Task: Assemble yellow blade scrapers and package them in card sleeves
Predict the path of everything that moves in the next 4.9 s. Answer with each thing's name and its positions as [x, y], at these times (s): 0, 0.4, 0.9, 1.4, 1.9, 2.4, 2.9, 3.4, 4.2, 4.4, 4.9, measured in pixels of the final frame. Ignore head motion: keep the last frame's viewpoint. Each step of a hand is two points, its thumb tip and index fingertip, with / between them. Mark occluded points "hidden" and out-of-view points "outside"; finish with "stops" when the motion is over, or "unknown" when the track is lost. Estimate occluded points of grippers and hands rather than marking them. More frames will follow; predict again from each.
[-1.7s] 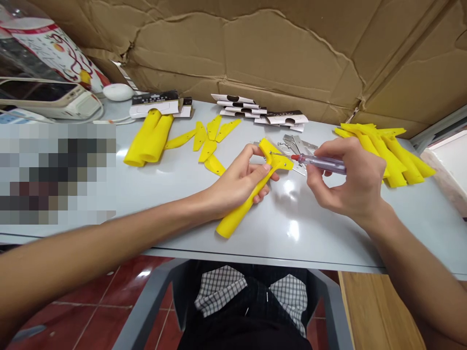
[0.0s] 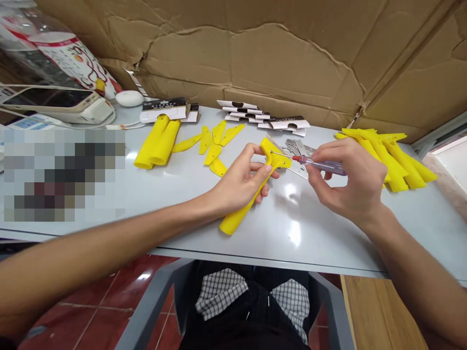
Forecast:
yellow scraper with fitted blade: [252, 191] [252, 192] [252, 191] [251, 191] [252, 191] [252, 190] [251, 188] [253, 186] [273, 182] [273, 181] [277, 181]
clear-handled screwdriver: [310, 162] [313, 165] [312, 160] [310, 164] [311, 164] [307, 170] [319, 165] [316, 164] [322, 168] stops
left hand: [276, 165]/[268, 161] [277, 166]/[270, 163] [277, 165]/[269, 161] [276, 165]/[268, 163] [276, 166]/[269, 164] [276, 165]/[268, 161] [273, 161]/[271, 159] [269, 158]/[271, 157] [272, 157]/[274, 153] [274, 157]/[272, 151] [278, 162]/[260, 153]
right hand: [312, 168]/[312, 166] [310, 162]/[315, 165] [312, 166]/[312, 165] [305, 165]/[310, 162] [306, 163]/[311, 162] [303, 172]/[297, 161] [321, 168]/[319, 168] [317, 166]/[319, 165] [271, 196]/[276, 179] [271, 199]/[276, 179] [274, 193]/[264, 180]

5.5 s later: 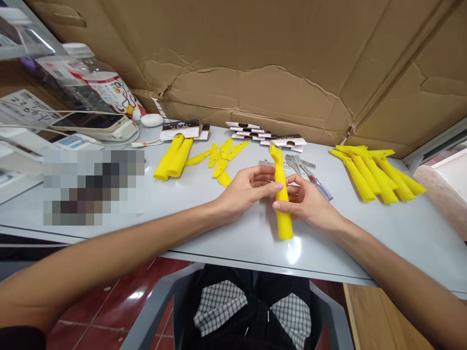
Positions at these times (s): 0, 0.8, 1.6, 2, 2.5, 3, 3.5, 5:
yellow scraper with fitted blade: [282, 192] [307, 161] [302, 166] [301, 169] [319, 156] [324, 153] [318, 157] [299, 169]
black and white card sleeve: hidden hidden [275, 146] [279, 164] [279, 184] [279, 191] [284, 194] [287, 188]
right hand: [271, 208]/[282, 189] [308, 162]/[309, 160] [302, 168]/[305, 165] [299, 170]/[304, 167] [313, 158]/[321, 158] [322, 152]/[332, 153] [318, 154]/[327, 154] [294, 173]/[297, 167]

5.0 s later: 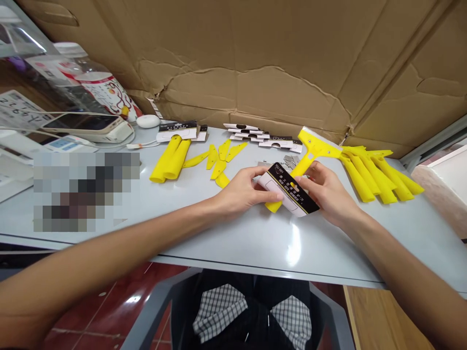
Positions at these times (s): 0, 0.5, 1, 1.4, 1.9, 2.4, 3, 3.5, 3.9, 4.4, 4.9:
yellow scraper with fitted blade: [298, 170] [292, 172] [285, 191] [286, 192] [285, 190] [280, 206] [272, 216] [265, 208] [268, 215] [278, 219] [281, 201]
black and white card sleeve: [287, 190] [290, 189] [300, 171] [298, 170] [295, 161] [291, 171] [278, 181] [281, 177] [278, 178] [278, 179] [271, 167]
left hand: [286, 196]/[284, 179] [286, 202]/[274, 163] [278, 225]/[292, 193] [284, 227]/[290, 193] [284, 224]/[289, 189] [283, 218]/[274, 223] [264, 198]/[264, 182] [263, 189]/[258, 185] [277, 224]/[274, 221] [270, 189]/[274, 165] [266, 174]/[265, 156]
right hand: [293, 174]/[296, 168] [297, 189]/[295, 164] [308, 163]/[315, 153] [307, 161]/[306, 155] [307, 165]/[314, 152] [301, 171]/[309, 161] [290, 179]/[295, 169] [292, 180]/[291, 169] [294, 178]/[294, 171] [292, 174]/[295, 170] [276, 198]/[290, 164]

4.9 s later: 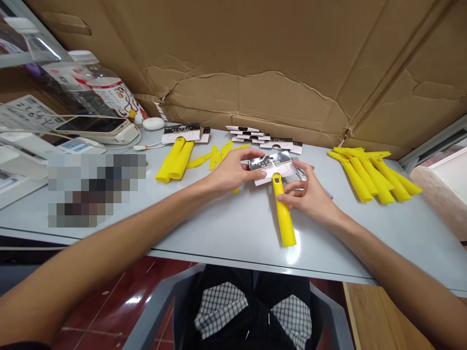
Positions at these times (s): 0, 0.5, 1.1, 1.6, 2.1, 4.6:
yellow scraper with fitted blade: [281, 200] [281, 206] [279, 205] [279, 205] [280, 206] [175, 153]
black and white card sleeve: [271, 167] [271, 174] [187, 133] stops
left hand: [267, 174]/[266, 157] [267, 180]/[268, 177] [264, 196]/[266, 185] [263, 214]/[261, 194] [287, 200]/[271, 191] [252, 145]/[252, 140]
right hand: [277, 197]/[290, 165] [281, 201]/[273, 189] [287, 196]/[285, 198] [289, 218]/[288, 195] [289, 217]/[288, 195] [318, 167]/[321, 173]

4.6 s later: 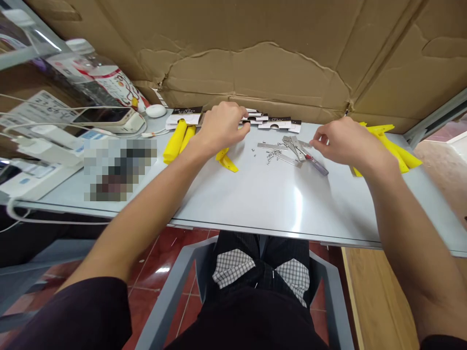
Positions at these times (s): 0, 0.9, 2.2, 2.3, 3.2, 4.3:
clear-handled screwdriver: [311, 159] [311, 159] [309, 158] [310, 155] [301, 160] [315, 141]
yellow scraper handle: hidden [336, 144] [276, 201] stops
left hand: [248, 126]/[249, 121] [260, 142]/[261, 144] [273, 171]/[270, 166] [272, 171]/[269, 167] [277, 154]/[277, 149] [264, 149]/[263, 146]
right hand: [313, 144]/[316, 150] [333, 144]/[342, 147] [313, 164]/[313, 162] [314, 162]/[313, 160] [295, 163]/[286, 158] [311, 144]/[315, 143]

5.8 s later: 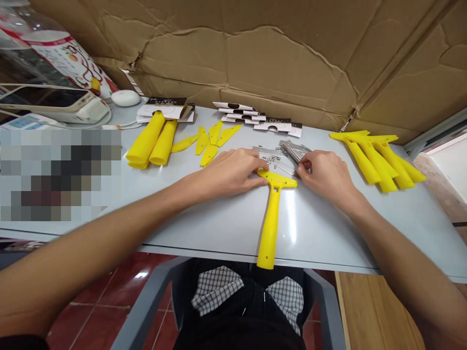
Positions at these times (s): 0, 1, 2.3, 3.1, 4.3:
yellow scraper handle: [271, 216] [275, 205] [278, 210] [277, 197] [282, 201]
steel scraper blade: [291, 153] [285, 149] [299, 152] [301, 143] [278, 153]
left hand: [267, 182]/[268, 172] [276, 168]/[277, 164] [282, 171]/[281, 166] [278, 155]/[275, 158] [282, 158]/[278, 157]
right hand: [304, 167]/[303, 172] [295, 158]/[295, 164] [286, 166]/[283, 162] [304, 149]/[309, 144] [293, 155]/[298, 152]

